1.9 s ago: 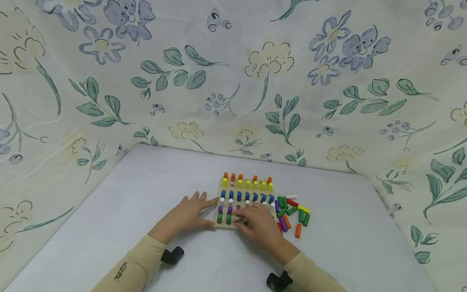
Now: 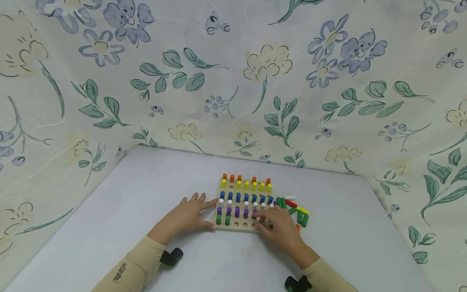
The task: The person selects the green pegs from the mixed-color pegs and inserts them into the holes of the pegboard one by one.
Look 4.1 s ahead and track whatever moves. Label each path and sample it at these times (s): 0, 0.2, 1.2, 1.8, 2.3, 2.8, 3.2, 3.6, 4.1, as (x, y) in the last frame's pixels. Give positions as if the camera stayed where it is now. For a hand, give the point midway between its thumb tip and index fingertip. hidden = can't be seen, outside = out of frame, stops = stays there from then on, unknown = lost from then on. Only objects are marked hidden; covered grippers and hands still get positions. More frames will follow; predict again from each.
right hand: (242, 220) (245, 220) (256, 220) (268, 220) (272, 220) (279, 220) (285, 219) (291, 218) (290, 218)

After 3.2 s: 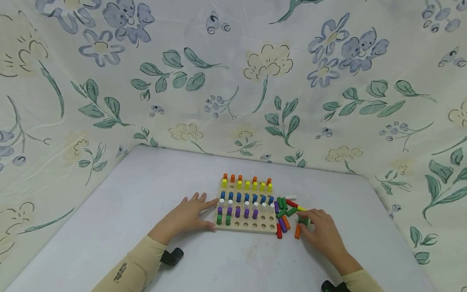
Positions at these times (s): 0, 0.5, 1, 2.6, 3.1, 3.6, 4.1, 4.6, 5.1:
green peg: (306, 221) (306, 221) (305, 221) (306, 223) (305, 223) (303, 222) (299, 222) (291, 221) (286, 220)
right hand: (285, 219) (291, 218) (291, 218) (292, 220) (291, 220) (290, 218) (285, 218) (278, 218) (274, 218)

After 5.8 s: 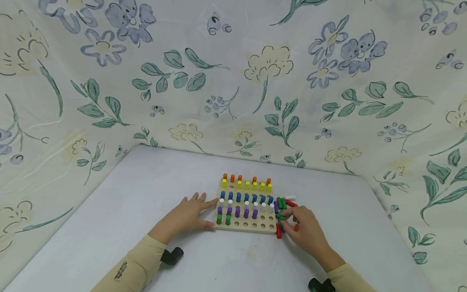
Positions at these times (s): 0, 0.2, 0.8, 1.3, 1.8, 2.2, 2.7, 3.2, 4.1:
green peg: (281, 220) (279, 220) (274, 221) (271, 221) (266, 221) (261, 221) (256, 221) (251, 220) (242, 221)
right hand: (269, 218) (267, 218) (262, 218) (258, 218) (254, 218) (249, 217) (244, 217) (239, 218) (230, 219)

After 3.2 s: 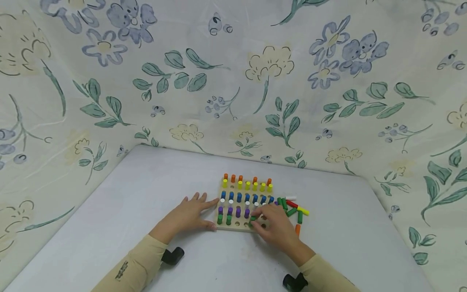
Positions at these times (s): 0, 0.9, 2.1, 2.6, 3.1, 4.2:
green peg: (252, 221) (243, 221) (239, 220) stops
right hand: (239, 218) (230, 219) (230, 220) (236, 219) (241, 219) (249, 220)

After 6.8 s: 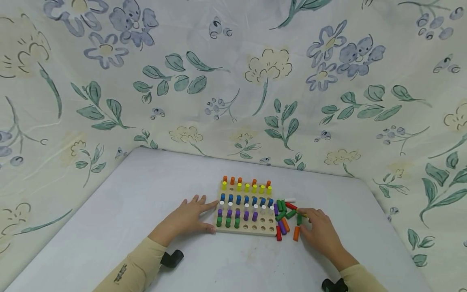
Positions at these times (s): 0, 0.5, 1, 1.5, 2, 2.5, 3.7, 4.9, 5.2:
green peg: (299, 220) (299, 220) (301, 221) (301, 221) (302, 220) (302, 220) (295, 219) (286, 220) (282, 220)
right hand: (287, 217) (286, 217) (289, 213) (288, 214) (289, 217) (289, 219) (281, 217) (271, 219) (269, 219)

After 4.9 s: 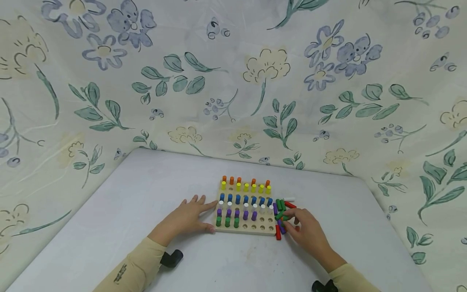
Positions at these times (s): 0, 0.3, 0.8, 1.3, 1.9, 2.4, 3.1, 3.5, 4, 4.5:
green peg: (285, 219) (281, 219) (278, 219) (273, 220) (267, 221) (262, 221) (255, 222) (251, 222) (247, 224) (245, 223)
right hand: (271, 218) (268, 218) (265, 217) (259, 217) (254, 218) (249, 218) (243, 219) (238, 219) (234, 221) (233, 221)

